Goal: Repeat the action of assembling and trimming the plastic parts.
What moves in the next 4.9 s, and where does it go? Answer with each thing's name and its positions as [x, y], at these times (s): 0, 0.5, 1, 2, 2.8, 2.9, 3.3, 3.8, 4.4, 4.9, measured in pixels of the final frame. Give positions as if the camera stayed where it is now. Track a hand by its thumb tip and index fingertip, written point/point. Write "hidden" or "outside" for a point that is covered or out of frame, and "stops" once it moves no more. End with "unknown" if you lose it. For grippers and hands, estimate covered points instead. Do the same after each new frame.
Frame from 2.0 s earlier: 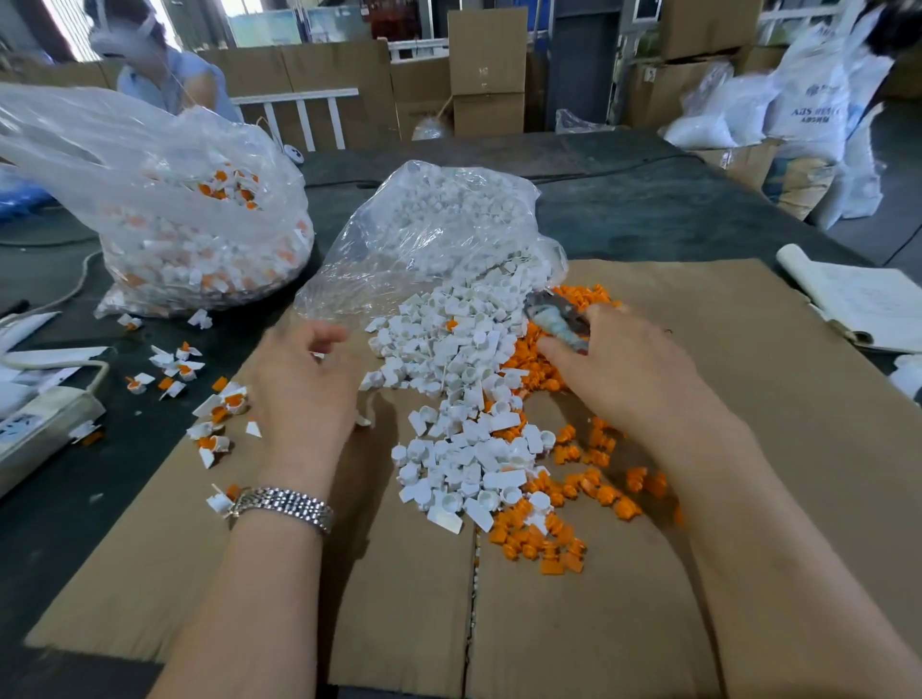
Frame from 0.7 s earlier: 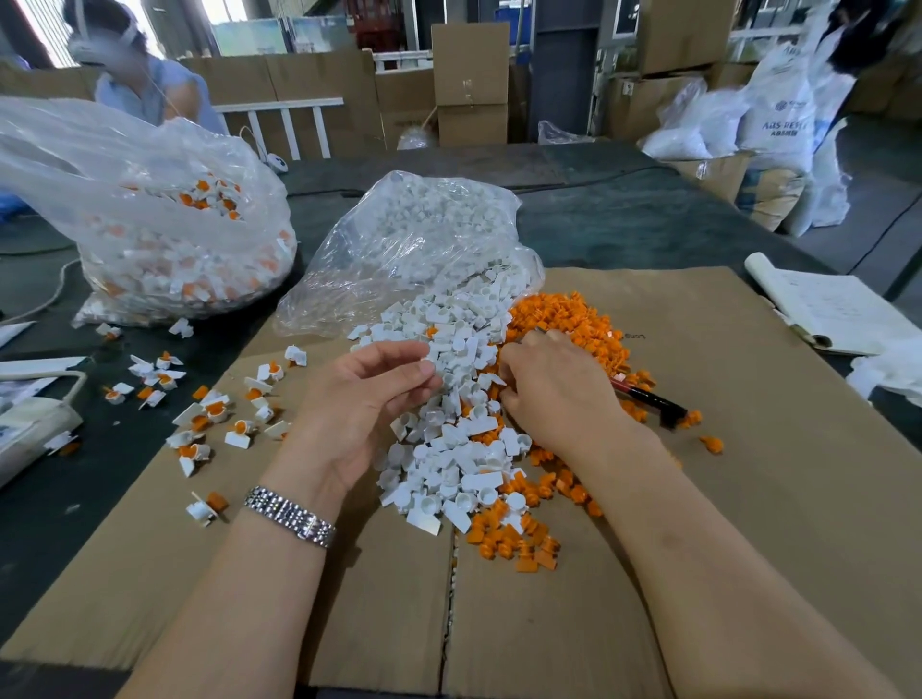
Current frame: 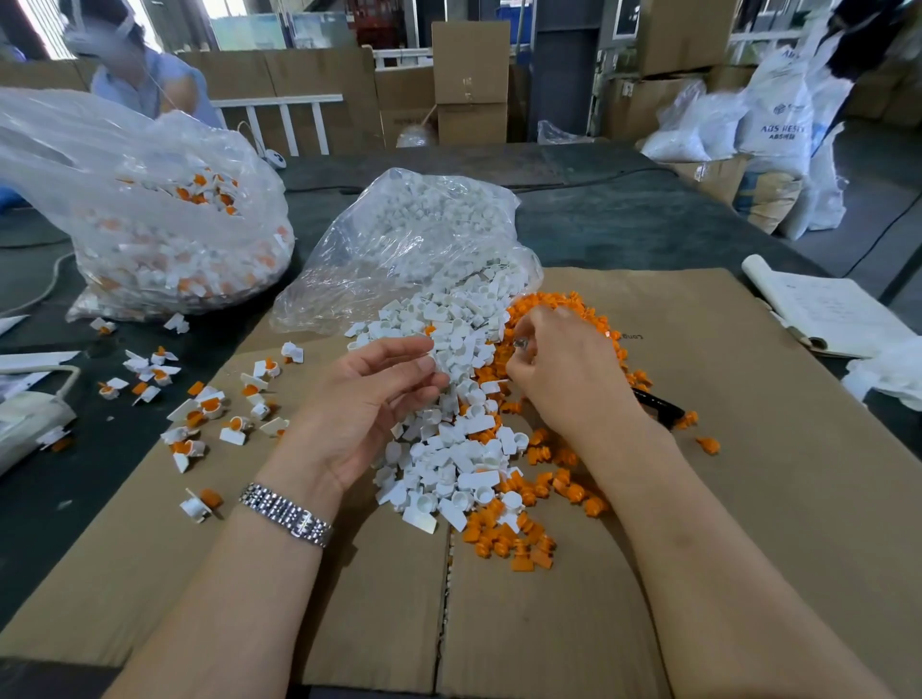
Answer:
cutting pliers with red and black handles: [644, 401] [644, 401] [644, 401] [644, 401] [644, 401] [644, 401] [644, 401] [644, 401] [644, 401] [547, 362]
small white plastic part: [439, 378] [454, 361] [448, 358] [442, 353] [441, 353] [436, 349] [442, 350] [434, 353] [434, 359] [430, 353]
small orange plastic cap: hidden hidden [473, 344] [452, 351] [453, 350] [451, 349] [455, 348] [447, 359] [444, 358] [440, 355]
left hand: [430, 371]/[432, 348] [441, 368]/[453, 348] [436, 366]/[447, 341] [444, 358]/[443, 347] [447, 373]/[450, 345] [442, 371]/[444, 344] [443, 359]/[448, 345] [447, 362]/[439, 360] [437, 363]/[435, 356] [434, 358]/[429, 353]
right hand: [519, 342]/[519, 330] [460, 341]/[469, 333] [476, 333]/[480, 330] [458, 346]/[453, 347] [460, 351]/[456, 342] [459, 356]/[447, 338] [456, 352]/[448, 332] [442, 371]/[442, 353] [464, 363]/[459, 323] [535, 390]/[576, 379]

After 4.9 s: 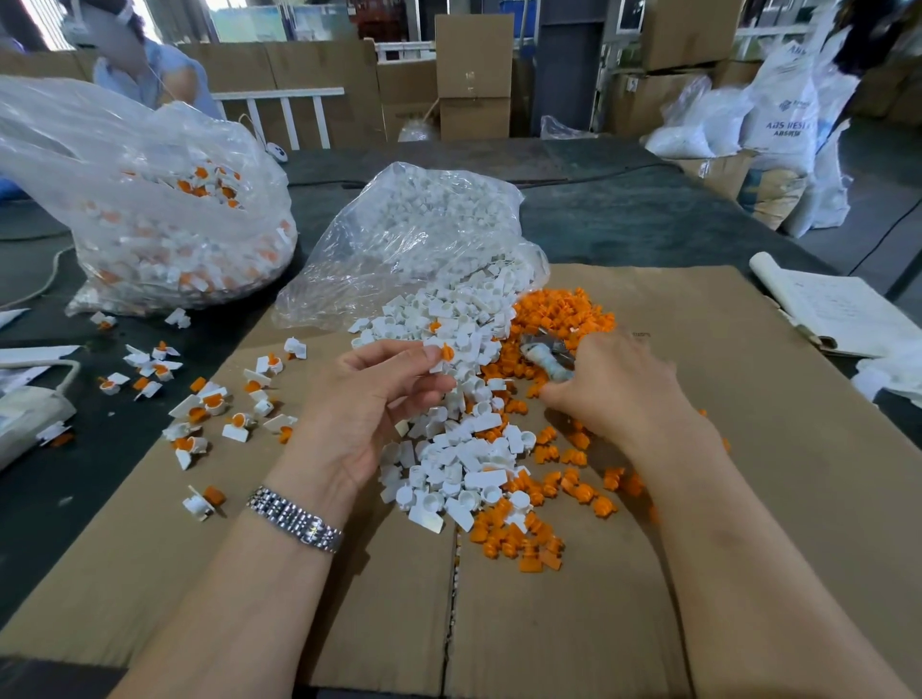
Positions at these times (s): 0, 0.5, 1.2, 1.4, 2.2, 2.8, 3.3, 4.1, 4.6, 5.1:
cutting pliers with red and black handles: [556, 360] [510, 356] [488, 366] [484, 366] [458, 360] [531, 344] [546, 360] [664, 404] stops
small white plastic part: [436, 350] [415, 328] [412, 324] [408, 322] [406, 325] [329, 390] [268, 441] stops
small orange plastic cap: [447, 352] [423, 326] [422, 320] [418, 320] [416, 320] [341, 388] [283, 443] stops
small white plastic part: hidden hidden hidden hidden hidden hidden hidden [445, 353] [481, 355] [471, 353]
left hand: [441, 355]/[437, 349] [416, 330]/[411, 329] [417, 324]/[410, 324] [416, 323]/[409, 323] [412, 325]/[409, 326] [344, 355]/[360, 347] [391, 378]/[391, 368] [439, 352]/[445, 337] [467, 359]/[477, 347] [479, 364]/[469, 349]
right hand: [543, 389]/[583, 378] [492, 369]/[504, 404] [461, 369]/[496, 399] [457, 370]/[495, 398] [430, 364]/[480, 404] [503, 356]/[550, 359] [514, 380]/[563, 357] [515, 365]/[509, 350] [486, 326]/[481, 319] [478, 344]/[475, 347]

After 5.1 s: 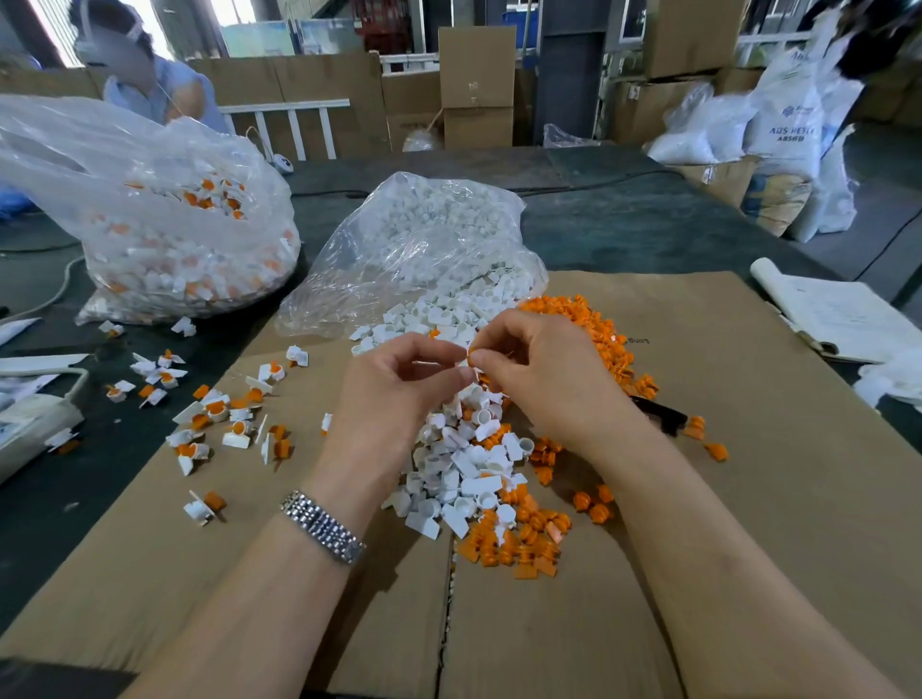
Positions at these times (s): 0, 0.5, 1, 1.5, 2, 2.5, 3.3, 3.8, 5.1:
cutting pliers with red and black handles: [648, 409] [648, 409] [648, 409] [648, 409] [648, 409] [648, 409] [648, 409] [548, 374] [451, 376]
small white plastic part: [467, 360] [461, 355] [460, 342] [455, 343] [454, 348] [447, 352] [441, 353] [430, 347] [418, 344]
small orange plastic cap: [474, 356] [467, 354] [469, 344] [471, 342] [468, 344] [460, 352] [453, 355] [441, 349] [426, 339]
left hand: [475, 371]/[465, 356] [461, 366]/[464, 362] [459, 362]/[454, 343] [458, 367]/[459, 336] [454, 352]/[457, 339] [449, 355]/[454, 356] [449, 364]/[444, 356] [440, 359]/[434, 350] [423, 350]/[416, 347]
right hand: [474, 351]/[471, 354] [472, 346]/[467, 350] [475, 336]/[470, 340] [474, 351]/[464, 328] [465, 354]/[464, 332] [458, 363]/[456, 338] [468, 362]/[472, 324] [537, 397]/[582, 394] [440, 383]/[493, 419]

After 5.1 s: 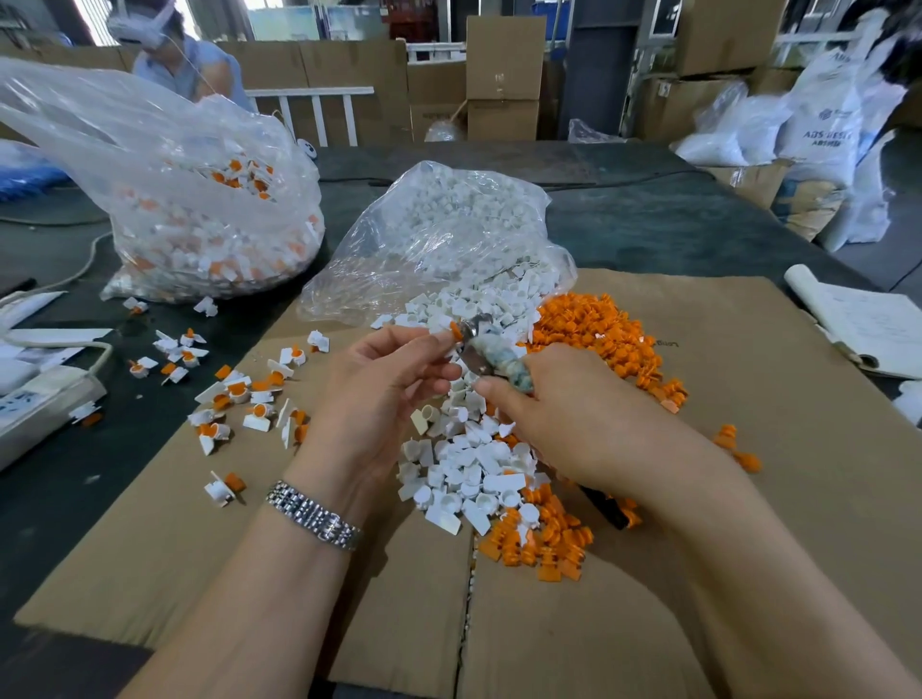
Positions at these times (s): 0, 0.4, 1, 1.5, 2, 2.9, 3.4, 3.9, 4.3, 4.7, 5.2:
cutting pliers with red and black handles: [511, 368] [554, 335] [588, 361] [711, 397] stops
small white plastic part: [448, 334] [363, 328] hidden hidden hidden hidden hidden hidden hidden hidden hidden
small orange plastic cap: [457, 330] [371, 330] hidden hidden hidden hidden hidden hidden hidden hidden hidden
small white plastic part: hidden hidden hidden [425, 386] [424, 360] [481, 349] [472, 332] [478, 351] stops
left hand: [453, 341]/[445, 338] [355, 318]/[355, 316] [444, 407]/[443, 402] [430, 380]/[434, 368] [428, 360]/[436, 346] [485, 360]/[477, 342] [473, 354]/[465, 319] [483, 359]/[476, 331] [478, 355]/[485, 329] [476, 353]/[482, 333] [472, 357]/[475, 349]
right hand: [470, 376]/[522, 416] [517, 322]/[536, 383] [552, 376]/[602, 359] [539, 379]/[545, 372] [522, 361]/[524, 362] [495, 334]/[493, 334] [490, 331]/[491, 332] [490, 331]/[493, 337] [495, 349]/[489, 325] [490, 358]/[487, 331] [485, 361]/[486, 331]

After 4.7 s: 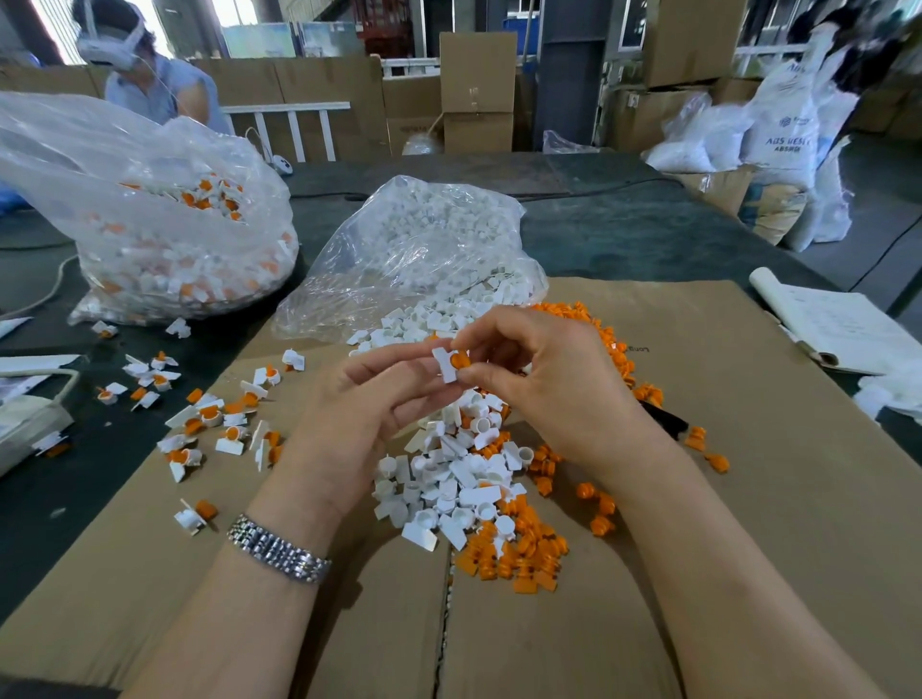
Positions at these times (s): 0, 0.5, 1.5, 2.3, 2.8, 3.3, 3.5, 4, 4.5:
cutting pliers with red and black handles: [655, 415] [655, 415] [655, 415] [518, 358] [457, 388] [461, 394] [466, 391] [536, 342] [541, 373]
small white plastic part: [444, 365] [445, 365] [435, 368] [404, 345] [403, 340] [415, 346] [415, 347] [379, 353] hidden
small orange plastic cap: [460, 360] [457, 362] [445, 370] [414, 343] [410, 335] [424, 343] [424, 344] [389, 350] hidden
left hand: [445, 368]/[451, 348] [442, 372]/[444, 364] [439, 374]/[434, 367] [410, 342]/[408, 343] [406, 337]/[398, 346] [416, 350]/[413, 359] [413, 348]/[416, 360] [365, 341]/[375, 361] [399, 389]/[405, 378]
right hand: [460, 372]/[455, 346] [455, 376]/[455, 345] [477, 360]/[466, 335] [505, 372]/[504, 390] [449, 396]/[463, 430] [440, 389]/[485, 435] [443, 390]/[485, 425] [516, 344]/[550, 363] [515, 389]/[563, 361]

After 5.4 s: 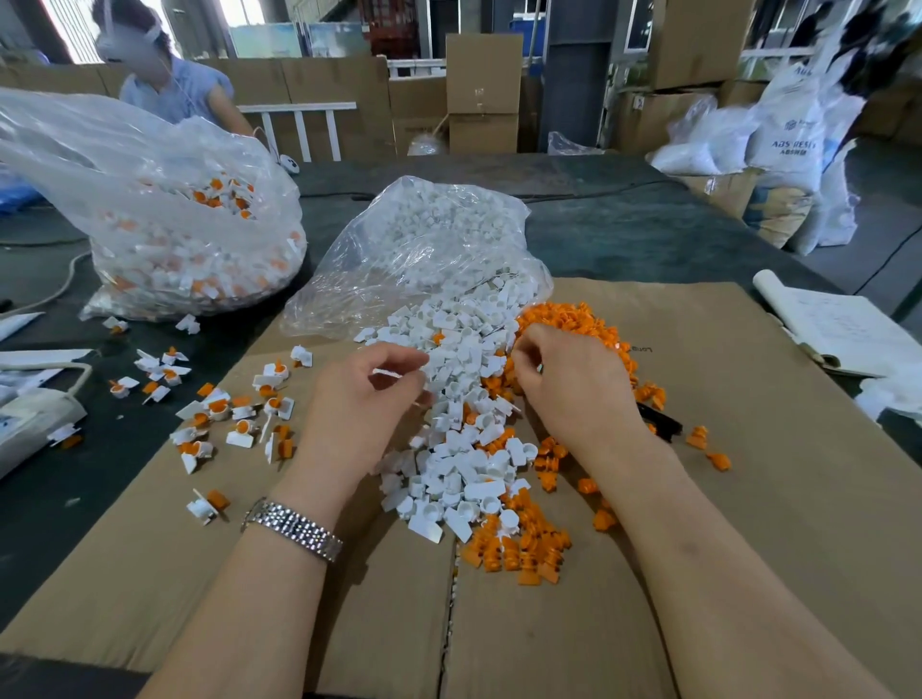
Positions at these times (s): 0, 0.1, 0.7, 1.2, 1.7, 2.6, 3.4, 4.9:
cutting pliers with red and black handles: [651, 417] [651, 417] [651, 417] [651, 417] [651, 417] [651, 417] [651, 417] [564, 326]
small white plastic part: [386, 375] [427, 375] [451, 367] [449, 370] [447, 359] [447, 368] [442, 356] [424, 345]
small orange plastic cap: hidden [499, 353] [459, 357] [458, 366] [463, 357] [458, 371] [453, 359] [434, 344]
left hand: [416, 371]/[425, 357] [425, 373]/[427, 356] [442, 372]/[448, 365] [452, 383]/[452, 361] [452, 380]/[460, 357] [456, 378]/[450, 368] [448, 366]/[445, 355] [431, 350]/[422, 344]
right hand: [518, 343]/[517, 350] [509, 343]/[502, 344] [466, 356]/[461, 358] [466, 363]/[463, 364] [463, 368]/[455, 345] [457, 381]/[449, 359] [460, 369]/[450, 329] [549, 341]/[564, 366]

